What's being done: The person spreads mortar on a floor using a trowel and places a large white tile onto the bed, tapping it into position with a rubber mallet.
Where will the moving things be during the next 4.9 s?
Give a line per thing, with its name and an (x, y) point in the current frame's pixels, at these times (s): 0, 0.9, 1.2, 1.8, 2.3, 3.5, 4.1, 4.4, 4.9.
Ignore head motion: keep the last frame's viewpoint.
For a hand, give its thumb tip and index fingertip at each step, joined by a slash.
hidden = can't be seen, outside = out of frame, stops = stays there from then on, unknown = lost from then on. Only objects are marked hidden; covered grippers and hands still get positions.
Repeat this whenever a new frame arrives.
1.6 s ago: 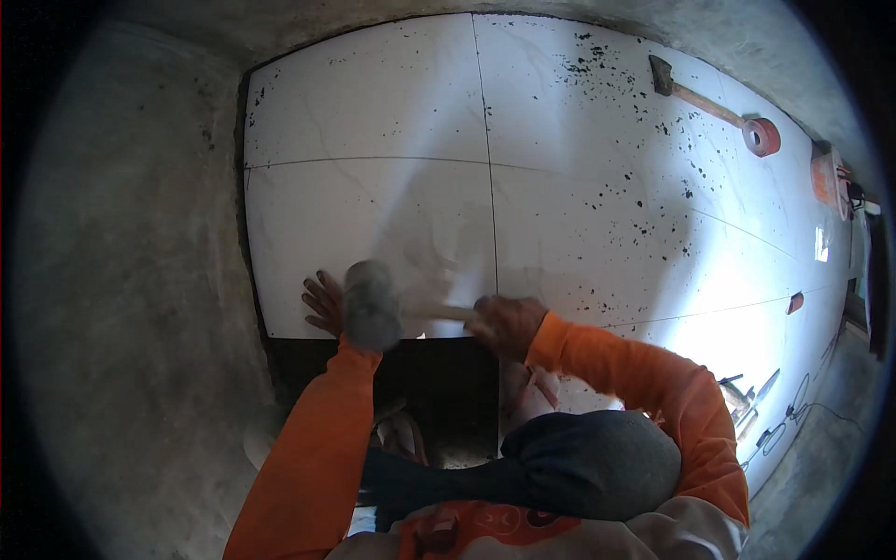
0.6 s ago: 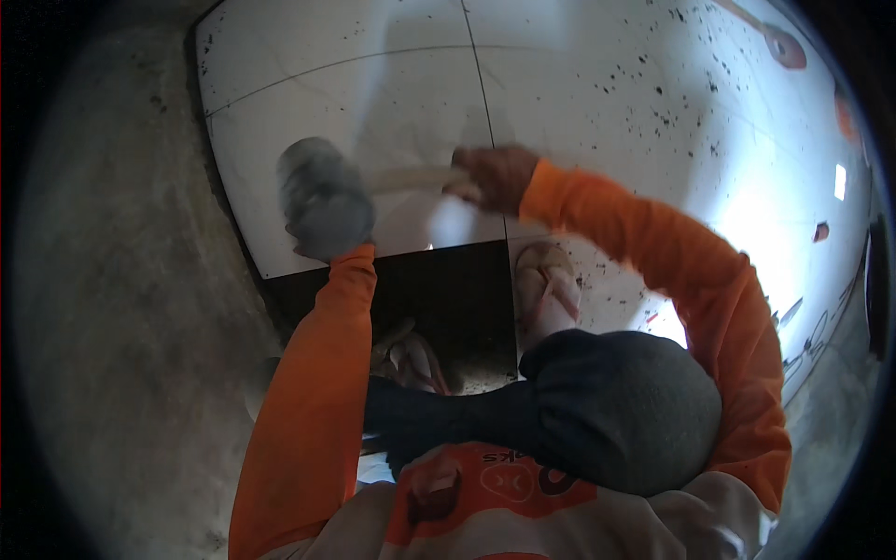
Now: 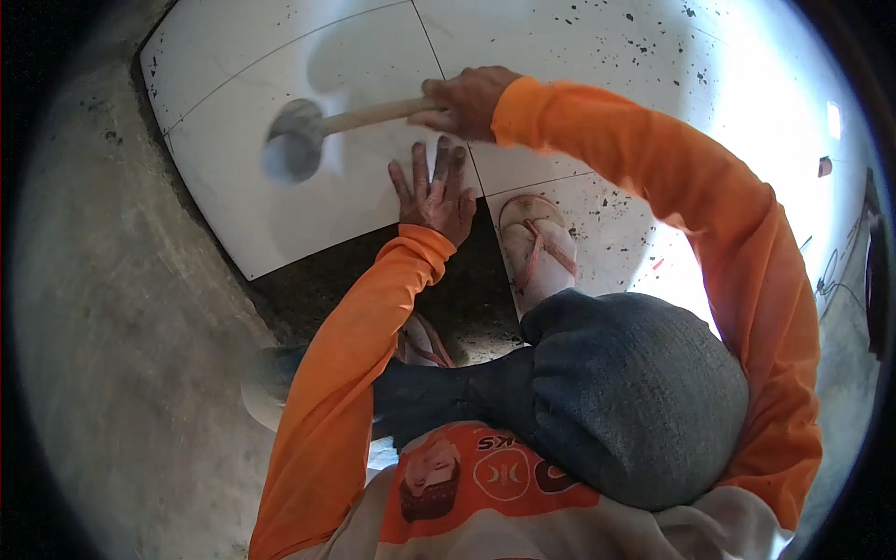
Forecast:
rubber mallet with wooden handle: (340, 123) (395, 10) outside outside outside (577, 127) (578, 123) (587, 116) (586, 115)
left hand: (464, 191)/(449, 152) (457, 146)/(451, 101) (456, 43)/(415, 4) outside outside (239, 177)/(207, 191) (233, 158)/(199, 158) unknown
right hand: (406, 131)/(433, 110) (472, 82)/(485, 69) (601, 32)/(584, 61) (587, 44)/(583, 69) (586, 33)/(583, 66) (621, 147)/(646, 157) (632, 108)/(647, 115) (634, 104)/(653, 118) (635, 106)/(654, 128)

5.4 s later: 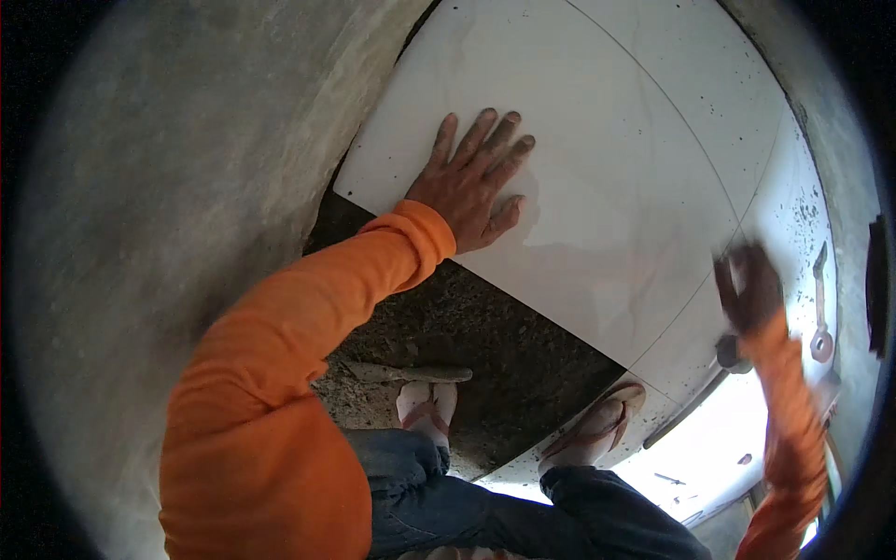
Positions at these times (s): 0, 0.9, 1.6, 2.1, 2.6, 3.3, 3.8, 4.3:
rubber mallet with wooden handle: (713, 384) (713, 384) (713, 384) (713, 384) (707, 405) (721, 443) (727, 375) (717, 364)
left hand: (517, 201)/(528, 142) (501, 198)/(503, 138) (501, 165)/(502, 114) (414, 170)/(394, 122) (381, 208)/(358, 163) (505, 308)/(532, 267) unknown
right hand: (720, 261)/(727, 250) (588, 13)/(596, 7) (608, 275)/(639, 249) (696, 336)/(709, 326) (646, 413)/(696, 393) (684, 379)/(687, 392) (675, 391)/(681, 402) (652, 409)/(663, 406)

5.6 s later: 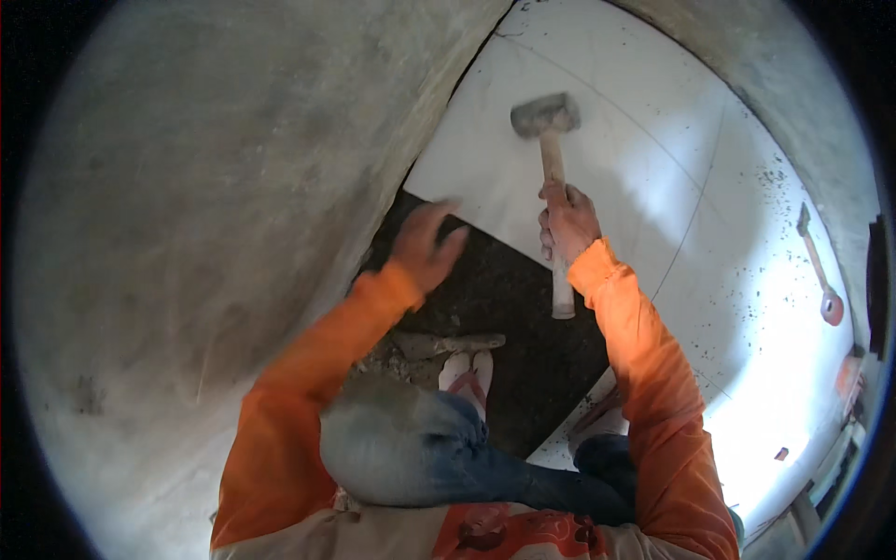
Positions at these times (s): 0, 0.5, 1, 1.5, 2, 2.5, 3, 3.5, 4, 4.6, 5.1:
rubber mallet with wooden handle: (553, 164) (628, 58) (583, 69) (579, 76) (622, 29) (613, 41) (594, 42) (575, 47) (586, 44) (647, 74) (629, 85)
left hand: (456, 234)/(448, 203) (499, 144)/(482, 106) (502, 146)/(486, 110) (503, 147)/(487, 108) (543, 100)/(521, 65) (542, 108)/(520, 72) (545, 108)/(522, 72) (542, 108)/(519, 71) (540, 110)/(519, 73) (539, 109)/(518, 74) (557, 121)/(560, 89)
right hand: (552, 183)/(547, 199) (586, 99)/(580, 119) (579, 110)/(581, 130) (578, 118)/(586, 141) (613, 52)/(603, 77) (596, 78)/(600, 98) (595, 70)/(598, 91) (586, 68)/(592, 89) (590, 77)/(600, 100) (620, 101)/(618, 124) (629, 108)/(622, 135)

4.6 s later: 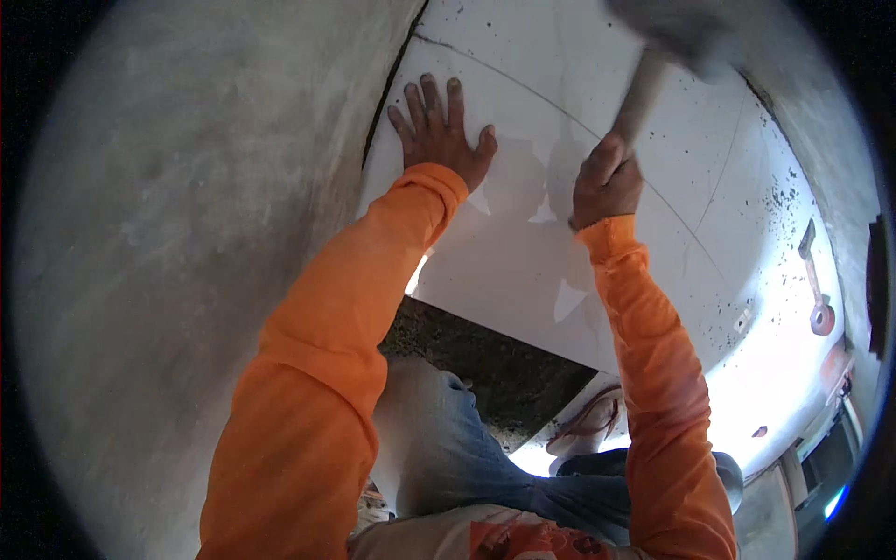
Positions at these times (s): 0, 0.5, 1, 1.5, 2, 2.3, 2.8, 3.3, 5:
rubber mallet with wooden handle: (641, 91) (603, 102) (601, 106) (593, 115) (587, 120) (625, 152) (577, 195) (532, 298) (557, 319)
left hand: (483, 132)/(450, 86) (508, 149)/(511, 100) unknown
right hand: (595, 133)/(591, 155) (609, 143)/(596, 171) (606, 155)/(591, 181) (592, 150)/(580, 178) (586, 138)/(580, 166) (596, 150)/(588, 168) (586, 171)/(575, 191) (535, 273)/(529, 287) (504, 243)/(503, 264)

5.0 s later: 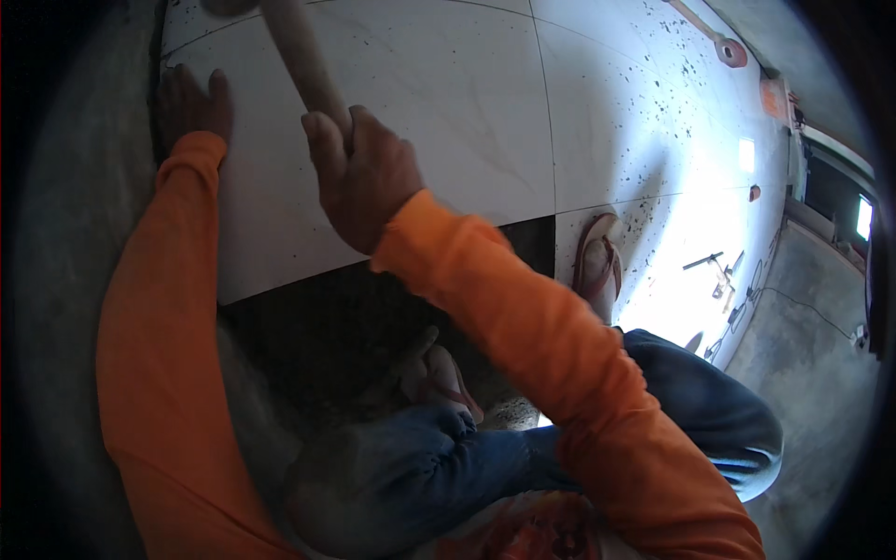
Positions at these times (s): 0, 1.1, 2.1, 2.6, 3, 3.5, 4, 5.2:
rubber mallet with wooden handle: (297, 53) (254, 80) (251, 42) (605, 70) (668, 169) (665, 177) stops
mortar-covered trowel: (396, 370) (396, 370) (396, 370) (396, 370) (395, 369) (353, 336) (164, 66) (182, 94)
left hand: (219, 77)/(179, 67) (206, 92)/(175, 82) (219, 125)/(182, 114) (239, 152)/(196, 146) (388, 369)/(359, 355) (367, 388)/(351, 384) (356, 379)/(350, 367) (409, 378)/(409, 361)
right hand: (312, 136)/(342, 167) (309, 99)/(338, 132) (310, 87)/(352, 106) (599, 98)/(588, 130) (615, 163)/(634, 165) (400, 345)/(377, 317) (167, 115)/(177, 99) (191, 158)/(226, 153)

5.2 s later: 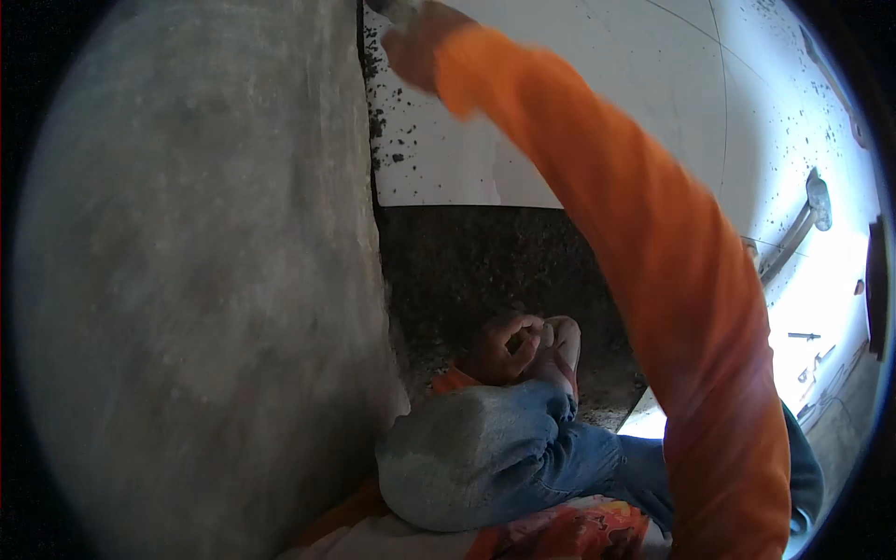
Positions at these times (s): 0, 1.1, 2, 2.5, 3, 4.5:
rubber mallet with wooden handle: (798, 230) (798, 230) (798, 230) (790, 217) hidden outside
mortar-covered trowel: (391, 7) (525, 297) (570, 318) (571, 317) (571, 317) hidden
left hand: (534, 341)/(538, 327) (531, 33)/outside (483, 385)/(441, 356) (513, 20)/outside outside (458, 13)/outside
right hand: (392, 65)/(423, 75) (550, 320)/(563, 299) (628, 321)/(635, 311) (769, 231)/(778, 243) outside outside

